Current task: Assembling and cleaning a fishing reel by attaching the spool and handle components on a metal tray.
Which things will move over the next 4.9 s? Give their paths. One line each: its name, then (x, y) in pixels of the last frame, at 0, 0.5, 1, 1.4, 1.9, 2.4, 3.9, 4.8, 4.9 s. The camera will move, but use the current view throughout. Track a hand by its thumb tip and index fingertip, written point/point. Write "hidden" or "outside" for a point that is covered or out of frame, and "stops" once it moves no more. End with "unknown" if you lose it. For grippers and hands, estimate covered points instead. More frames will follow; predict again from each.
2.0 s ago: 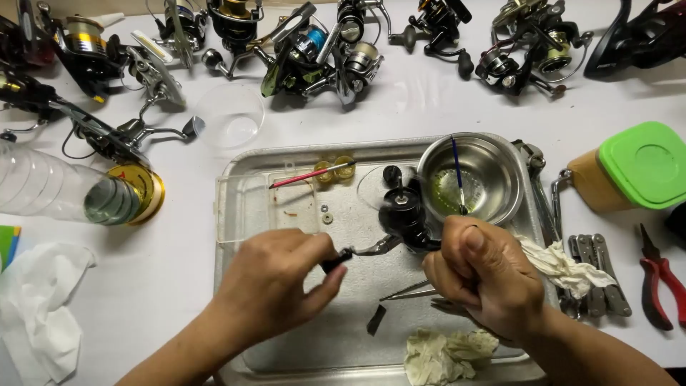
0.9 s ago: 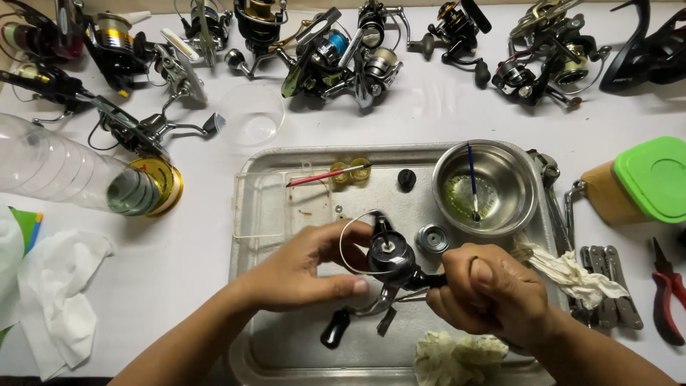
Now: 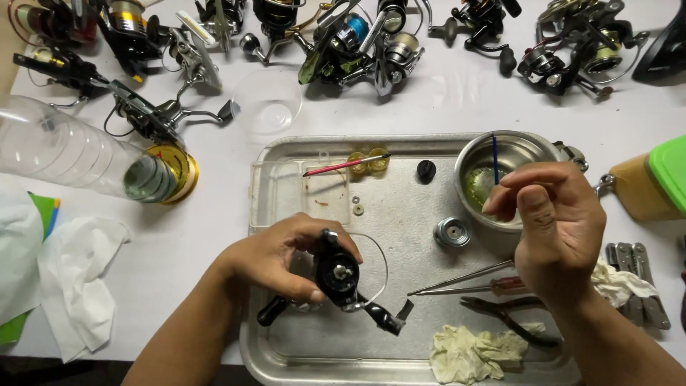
black spinning reel body: (338, 277) (343, 294) (331, 259) (275, 205) (290, 199) (292, 198) (305, 190) (349, 235) (351, 238)
small metal washer: (356, 199) (356, 199) (356, 199) (356, 199) (356, 199) (356, 199) hidden hidden (402, 237)
left hand: (323, 297)/(359, 262) (328, 315)/(361, 279) (319, 288)/(355, 247) (250, 223)/(312, 179) (268, 223)/(312, 168) (271, 225)/(313, 168) (308, 215)/(308, 168) (342, 260)/(354, 218) (343, 263)/(356, 218)
right hand: (529, 189)/(509, 185) (477, 200)/(484, 190) (441, 209)/(448, 195) (372, 211)/(368, 200) (361, 217)/(369, 201) (391, 212)/(396, 206) (354, 198)/(360, 200) (432, 236)/(426, 219) (415, 248)/(403, 238)

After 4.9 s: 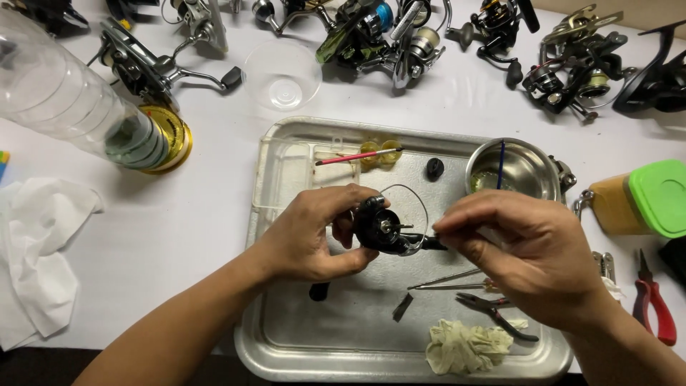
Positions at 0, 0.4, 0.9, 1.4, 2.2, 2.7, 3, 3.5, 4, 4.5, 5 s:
black spinning reel body: (379, 227) (382, 236) (381, 238) (378, 239) (378, 238) (379, 235) (358, 195) (358, 193) (355, 190) (374, 215) (381, 232)
small metal washer: (434, 231) (407, 234) (401, 240) (393, 243) hidden hidden hidden hidden hidden hidden hidden
small cream plastic gear: (371, 200) (371, 200) (371, 200) (371, 200) (371, 200) (371, 200) (371, 200) (371, 200) (422, 230) (474, 256) (440, 241)
left hand: (368, 252)/(385, 207) (371, 259)/(385, 214) (371, 261)/(387, 216) (370, 262)/(386, 221) (372, 259)/(386, 223) (373, 256)/(386, 218) (354, 222)/(361, 175) (356, 220)/(359, 172) (354, 216)/(358, 169) (367, 237)/(375, 194) (370, 256)/(383, 215)
right hand: (449, 242)/(440, 231) (424, 243)/(413, 233) (422, 240)/(412, 238) (397, 255)/(398, 236) (394, 247)/(405, 236) (397, 244)/(408, 231) (456, 189)/(451, 176) (403, 230)/(410, 220) (420, 235)/(426, 226) (479, 266)/(477, 250) (439, 256)/(442, 225)

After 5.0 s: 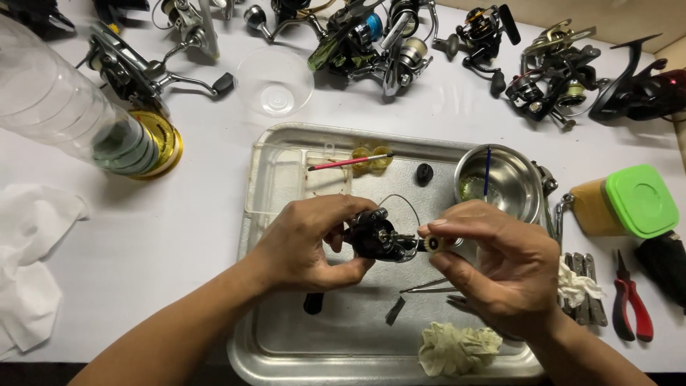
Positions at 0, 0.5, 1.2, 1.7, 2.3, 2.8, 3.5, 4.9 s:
black spinning reel body: (374, 236) (375, 242) (376, 247) (376, 247) (376, 248) (375, 246) (379, 239) (435, 218)
small cream plastic gear: (433, 243) (415, 245) (403, 250) (398, 249) (398, 246) (397, 240) (406, 230) (461, 199)
left hand: (363, 260)/(376, 219) (365, 262)/(379, 226) (366, 267)/(381, 230) (367, 270)/(381, 232) (366, 268)/(380, 229) (369, 272)/(382, 232) (377, 265)/(376, 233) (444, 240)/(434, 217)
right hand: (432, 259)/(434, 228) (409, 257)/(412, 231) (399, 259)/(400, 238) (397, 254)/(396, 238) (396, 256)/(396, 232) (410, 240)/(395, 227) (424, 238)/(415, 223) (479, 194)/(464, 179)

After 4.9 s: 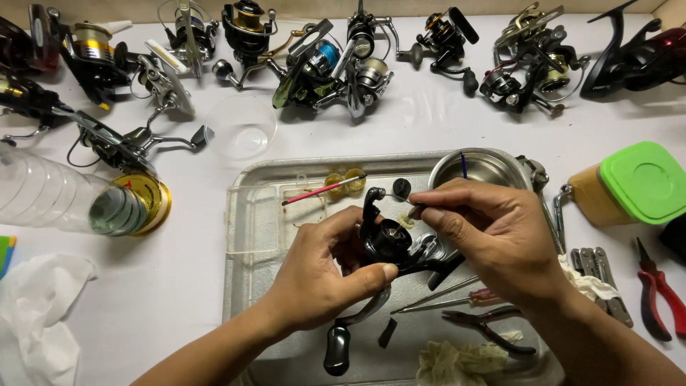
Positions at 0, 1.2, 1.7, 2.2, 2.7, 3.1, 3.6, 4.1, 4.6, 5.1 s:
black spinning reel body: (385, 243) (385, 262) (379, 253) (384, 261) stops
small cream plastic gear: (407, 221) (403, 240) (396, 230) (407, 244) stops
left hand: (393, 266)/(386, 241) (386, 285)/(388, 263) (384, 275)/(381, 257) (388, 284)/(382, 255) (386, 280)/(375, 272) (387, 279)/(375, 271) (388, 284)/(360, 277) (391, 283)/(370, 277) stops
right hand: (427, 213)/(413, 199) (410, 235)/(409, 225) (412, 237)/(404, 214) (415, 246)/(409, 237) (415, 230)/(405, 221) (415, 231)/(409, 226) (409, 253)/(401, 229) (411, 252)/(407, 233) stops

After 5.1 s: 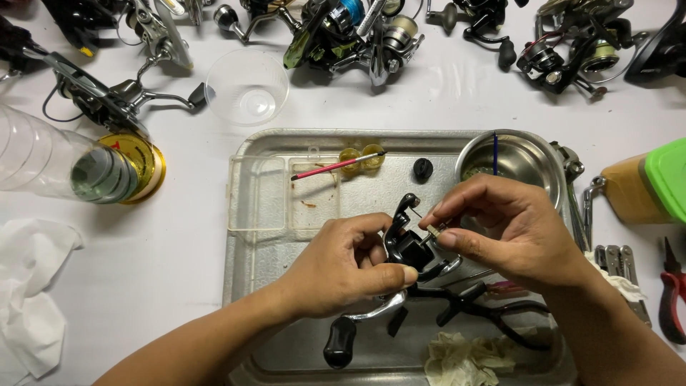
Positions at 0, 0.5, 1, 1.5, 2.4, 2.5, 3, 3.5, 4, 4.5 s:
black spinning reel body: (411, 252) (411, 254) (408, 256) (411, 248) (410, 243) (409, 239) (409, 238) (407, 228) (397, 226) (395, 236)
small cream plastic gear: (433, 232) (432, 235) (434, 239) (437, 234) (438, 236) (435, 236) (436, 250) (423, 241) (409, 235) (405, 249)
left hand: (415, 276)/(391, 264) (416, 279)/(388, 268) (415, 282)/(402, 252) (416, 276)/(405, 248) (405, 272)/(405, 217) (404, 268)/(410, 214) (402, 261)/(420, 214) (399, 252)/(418, 202) (391, 252)/(410, 197) (407, 263)/(408, 216)
right hand: (442, 242)/(440, 218) (439, 247)/(441, 220) (440, 250)/(442, 219) (440, 254)/(442, 217) (444, 248)/(441, 226) (448, 247)/(444, 223) (444, 257)/(446, 243) (437, 255)/(440, 226) (419, 253)/(418, 228) (419, 256)/(418, 248)

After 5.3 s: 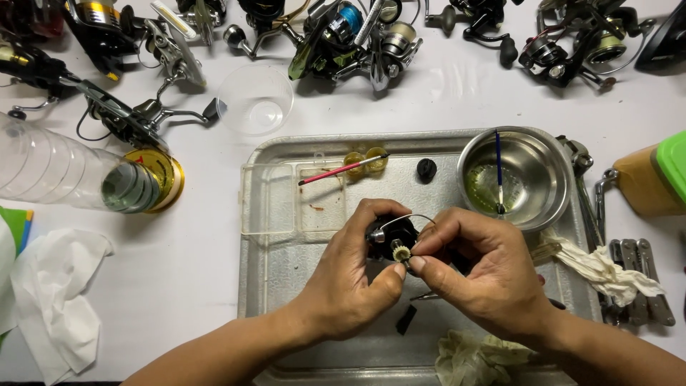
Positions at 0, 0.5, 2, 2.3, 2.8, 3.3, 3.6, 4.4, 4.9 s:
black spinning reel body: (393, 239) (394, 240) (394, 247) (394, 247) (396, 249) (396, 250) (396, 251) (352, 199) (343, 182)
small cream plastic gear: (401, 253) (401, 256) (401, 268) (401, 267) (402, 269) (402, 270) (402, 270) (345, 202) (322, 165)
left hand: (399, 269)/(407, 216) (399, 272)/(406, 214) (396, 286)/(407, 224) (397, 282)/(408, 224) (388, 286)/(406, 224) (395, 286)/(408, 226) (392, 287)/(407, 228) (349, 216)/(355, 177) (323, 173)/(340, 161)
right hand: (414, 263)/(424, 257) (415, 266)/(427, 266) (414, 275)/(412, 268) (410, 272)/(412, 267) (414, 273)/(415, 271) (414, 275)/(413, 270) (414, 273)/(412, 271) (497, 190)/(494, 187) (462, 253)/(446, 207)

